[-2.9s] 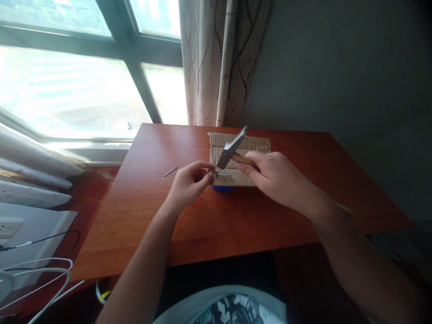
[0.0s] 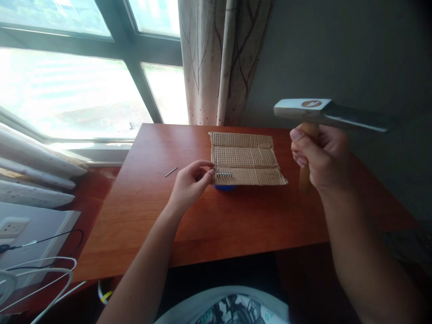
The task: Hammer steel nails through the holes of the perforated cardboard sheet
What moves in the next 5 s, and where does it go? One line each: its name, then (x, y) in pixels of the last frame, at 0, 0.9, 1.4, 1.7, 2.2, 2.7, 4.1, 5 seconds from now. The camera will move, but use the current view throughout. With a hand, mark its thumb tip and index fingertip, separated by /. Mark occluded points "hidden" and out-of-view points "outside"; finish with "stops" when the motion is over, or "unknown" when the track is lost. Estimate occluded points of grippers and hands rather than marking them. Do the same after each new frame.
wooden-handled hammer: (309, 133) (338, 136) (337, 139) (341, 140) (344, 141) (343, 140) (342, 141) (281, 151)
steel nail: (171, 172) (173, 170) (176, 172) (183, 168) (212, 167) (214, 169) stops
left hand: (216, 173)/(215, 169) (174, 171)/(171, 169) (174, 175)/(174, 175) (183, 173)/(183, 171) (212, 172)/(210, 168) (213, 173)/(212, 170) stops
right hand: (292, 132)/(299, 145) (319, 128)/(320, 147) (319, 133)/(319, 152) (324, 134)/(323, 154) stops

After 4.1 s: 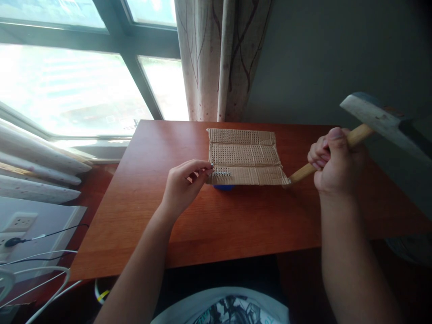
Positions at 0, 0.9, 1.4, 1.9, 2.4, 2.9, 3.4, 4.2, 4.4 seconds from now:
wooden-handled hammer: (354, 138) (283, 149) (248, 155) (245, 157) (247, 157) (247, 159) (248, 157) (244, 159) (244, 159)
left hand: (209, 172)/(211, 170) (211, 174)/(211, 171) (210, 174)/(212, 172) (210, 174)/(213, 172) (210, 174)/(213, 172) (212, 174)/(213, 171) (207, 171)/(207, 172) (216, 180)/(206, 176) (216, 179)/(206, 176)

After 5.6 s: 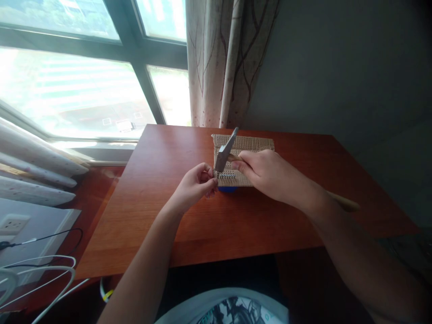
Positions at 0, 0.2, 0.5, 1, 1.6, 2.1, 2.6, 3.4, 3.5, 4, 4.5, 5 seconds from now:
wooden-handled hammer: (250, 163) (250, 160) (248, 165) (249, 167) (247, 170) hidden (315, 171) (287, 186) (288, 186) (303, 186) stops
left hand: (222, 181)/(212, 178) (222, 181)/(212, 178) (222, 181)/(212, 178) (222, 181)/(212, 178) (222, 181)/(213, 179) (219, 176)/(210, 177) (214, 169)/(206, 173) (215, 170)/(208, 174) (214, 170)/(209, 174) (213, 167)/(213, 170) (215, 168)/(214, 166) (217, 168)/(214, 163)
right hand: (234, 163)/(241, 172) (235, 159)/(242, 168) (232, 164)/(239, 172) (232, 166)/(238, 173) (231, 168)/(239, 176) (280, 141)/(281, 153) (300, 159)/(303, 153) (271, 164)/(268, 161) (270, 164)/(267, 161) (285, 152)/(275, 157) (275, 163)/(270, 156) (290, 167)/(279, 167)

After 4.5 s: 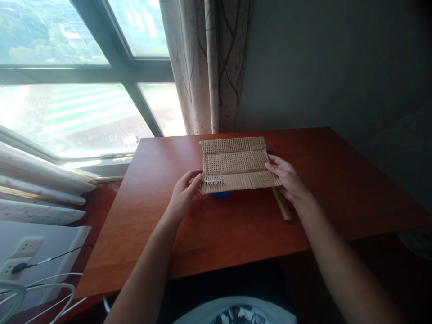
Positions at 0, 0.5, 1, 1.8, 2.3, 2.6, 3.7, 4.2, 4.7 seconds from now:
perforated cardboard sheet: (237, 165) (237, 166) (241, 167) (302, 149) stops
blue plastic container: (220, 194) (219, 196) (222, 196) (278, 174) (283, 170) (278, 166) stops
left hand: (205, 176)/(206, 174) (206, 176)/(206, 170) (209, 177)/(208, 170) (273, 162)/(272, 156) (286, 160)/(281, 155) (262, 164)/(262, 160) (227, 179)/(231, 172) stops
right hand: (265, 164)/(262, 157) (282, 166)/(272, 168) (247, 187)/(235, 181) (314, 163)/(304, 159) (316, 159)/(306, 155) (338, 175)/(325, 177) (221, 169)/(224, 181) stops

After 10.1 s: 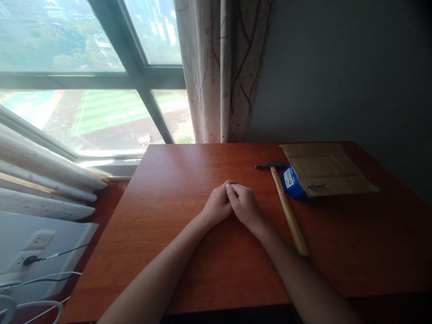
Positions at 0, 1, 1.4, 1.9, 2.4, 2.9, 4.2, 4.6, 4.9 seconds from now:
left hand: (235, 197)/(240, 190) (234, 197)/(236, 196) (235, 198)/(236, 196) (235, 198)/(237, 194) (235, 199)/(238, 194) (235, 198)/(238, 192) (231, 209)/(240, 205) (232, 211)/(242, 209) (232, 211)/(241, 210)
right hand: (228, 185)/(232, 201) (227, 186)/(233, 201) (227, 186)/(231, 201) (227, 186)/(231, 201) (227, 187)/(231, 201) (227, 186)/(230, 201) (294, 211)/(284, 221) (332, 227)/(321, 234) (292, 218)/(293, 213)

